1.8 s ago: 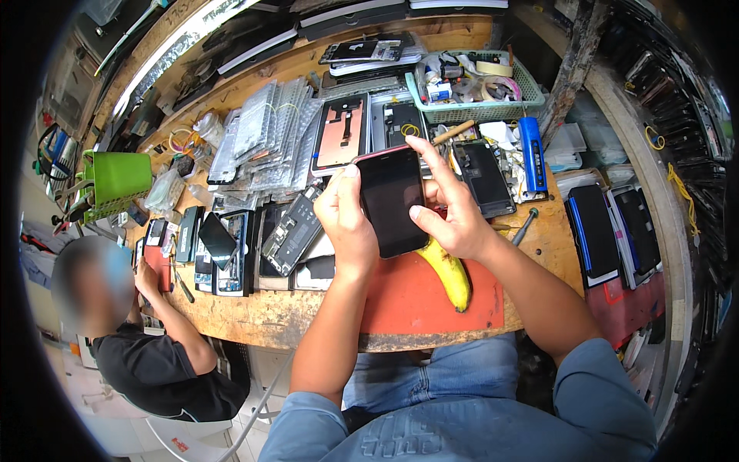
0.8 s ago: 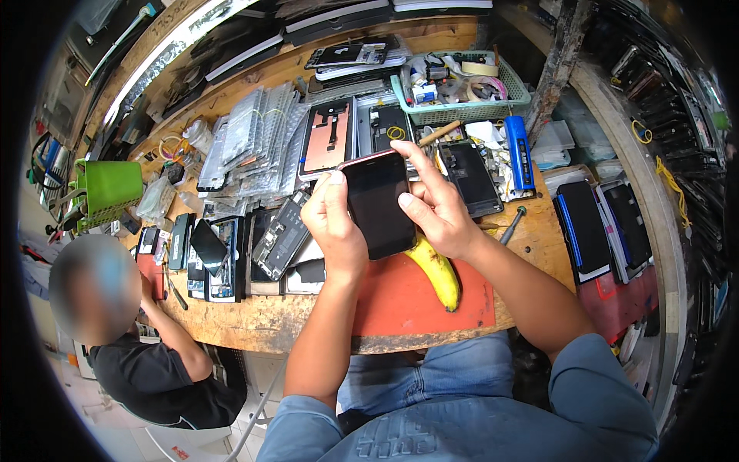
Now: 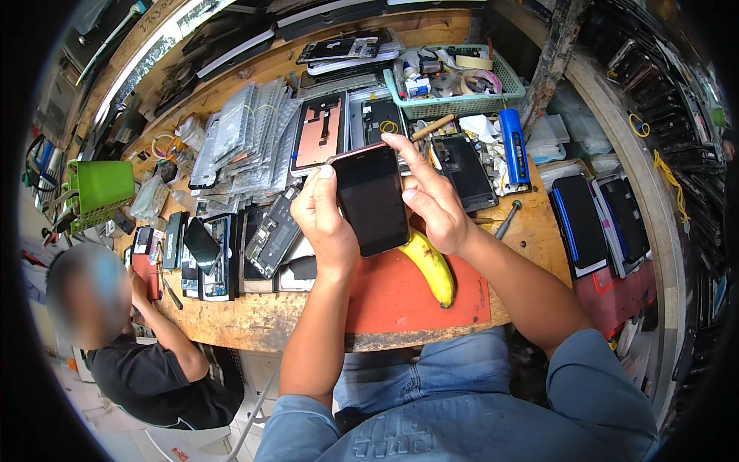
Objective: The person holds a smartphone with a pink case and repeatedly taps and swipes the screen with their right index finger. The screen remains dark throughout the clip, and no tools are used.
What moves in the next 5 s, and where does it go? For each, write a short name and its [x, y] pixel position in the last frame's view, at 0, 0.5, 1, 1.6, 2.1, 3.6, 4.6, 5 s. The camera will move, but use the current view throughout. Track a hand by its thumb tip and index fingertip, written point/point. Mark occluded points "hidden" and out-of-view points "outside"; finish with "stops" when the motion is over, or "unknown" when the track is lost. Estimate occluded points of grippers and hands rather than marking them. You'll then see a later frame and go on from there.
left hand: [324, 169]/[348, 181] [324, 169]/[349, 178] [322, 167]/[350, 174] [318, 167]/[345, 164] [319, 167]/[345, 170] stops
right hand: [411, 196]/[391, 135] [407, 196]/[392, 135] [405, 192]/[392, 133] [402, 193]/[386, 135] [401, 194]/[387, 133] [400, 204]/[389, 133] [402, 205]/[388, 135] [393, 195]/[388, 133]

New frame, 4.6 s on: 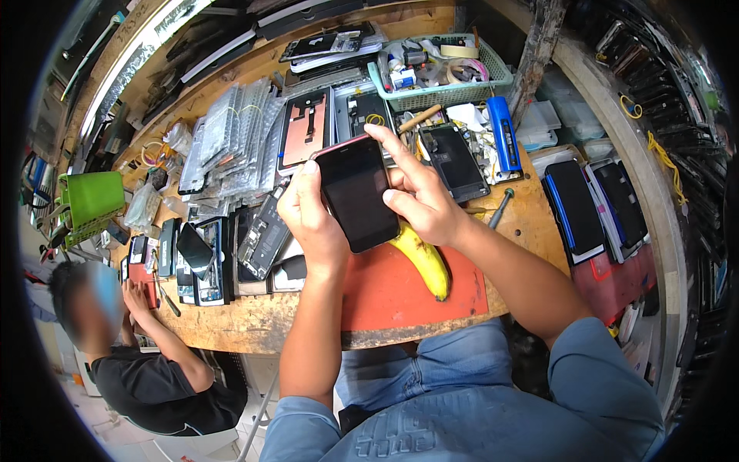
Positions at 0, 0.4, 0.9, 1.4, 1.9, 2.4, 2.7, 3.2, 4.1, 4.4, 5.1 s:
right hand: [393, 199]/[375, 128] [383, 188]/[375, 126] [381, 187]/[376, 124] [388, 208]/[377, 125] [385, 204]/[376, 124] [388, 203]/[377, 123] [386, 190]/[377, 124] [387, 204]/[378, 125] stops

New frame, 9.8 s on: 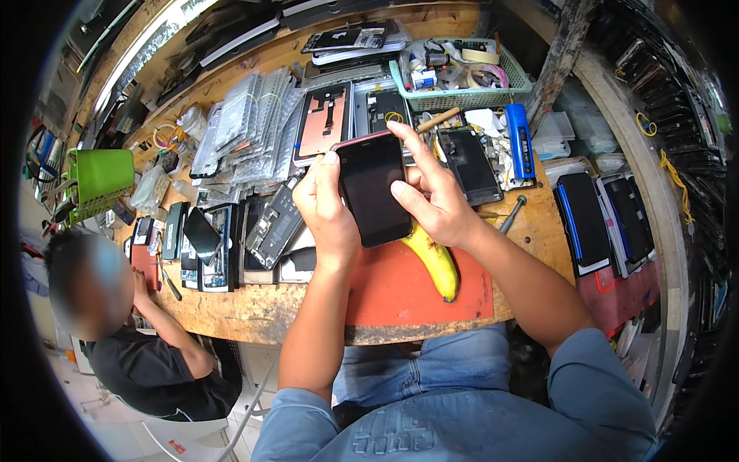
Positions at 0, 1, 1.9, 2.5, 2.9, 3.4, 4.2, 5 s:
left hand: [327, 155]/[352, 166] [328, 155]/[352, 168] [326, 160]/[351, 167] [327, 154]/[353, 166] [327, 155]/[354, 167] [326, 158]/[351, 160] [333, 159]/[348, 188] [330, 160]/[354, 164]
right hand: [396, 195]/[396, 122] [395, 196]/[397, 123] [399, 203]/[398, 125] [399, 201]/[398, 122] [400, 201]/[398, 122] [400, 201]/[398, 123] [409, 189]/[403, 127] [408, 205]/[404, 125]

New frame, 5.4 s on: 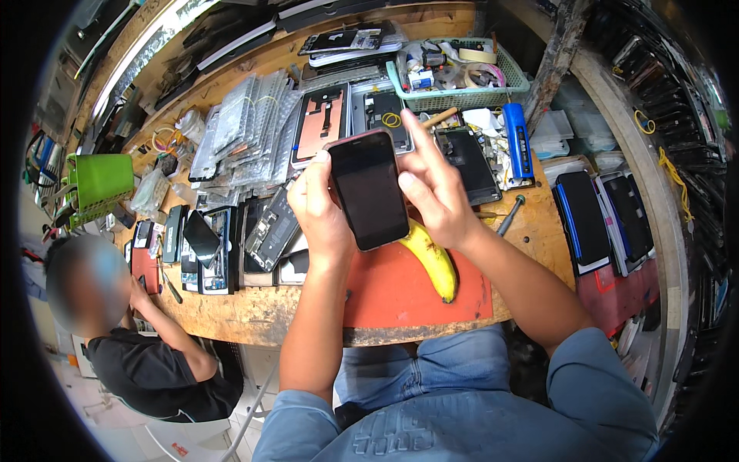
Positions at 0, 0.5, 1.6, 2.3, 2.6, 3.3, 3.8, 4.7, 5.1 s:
smartphone with pink case: [367, 189] [352, 185] [360, 188] stops
left hand: [318, 155]/[344, 155] [301, 149]/[326, 156] [308, 153]/[338, 153] [314, 157]/[343, 158] [315, 156]/[343, 160] [317, 157]/[347, 163] [319, 156]/[347, 168] [318, 161]/[342, 157] [316, 158]/[342, 156]
right hand: [404, 177]/[405, 120] [444, 133]/[429, 166] [430, 155]/[425, 114] [405, 203]/[388, 122] [395, 204]/[389, 122] [401, 214]/[389, 122] [401, 215]/[390, 123] [401, 216]/[389, 124] [399, 210]/[398, 120]

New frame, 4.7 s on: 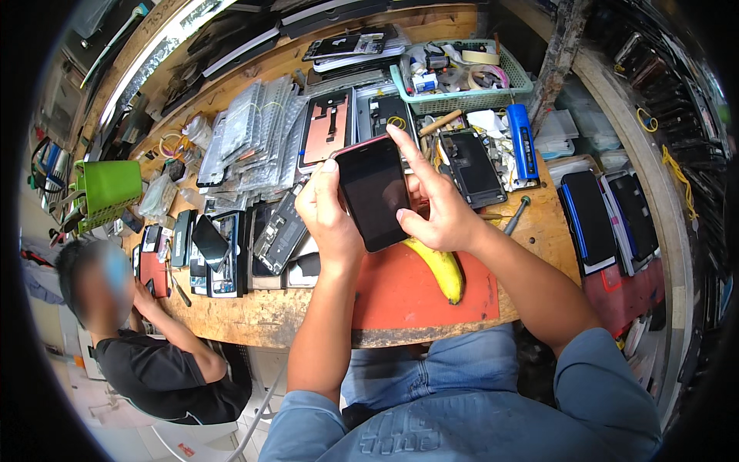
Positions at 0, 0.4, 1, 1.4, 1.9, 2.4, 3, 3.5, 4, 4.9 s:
left hand: [326, 165]/[350, 161] [324, 163]/[349, 161] [313, 159]/[342, 159] [313, 161]/[339, 152] [317, 158]/[343, 153] [322, 161]/[349, 167] [323, 166]/[348, 163] [329, 165]/[354, 182] [327, 166]/[354, 170] [320, 163]/[344, 181]

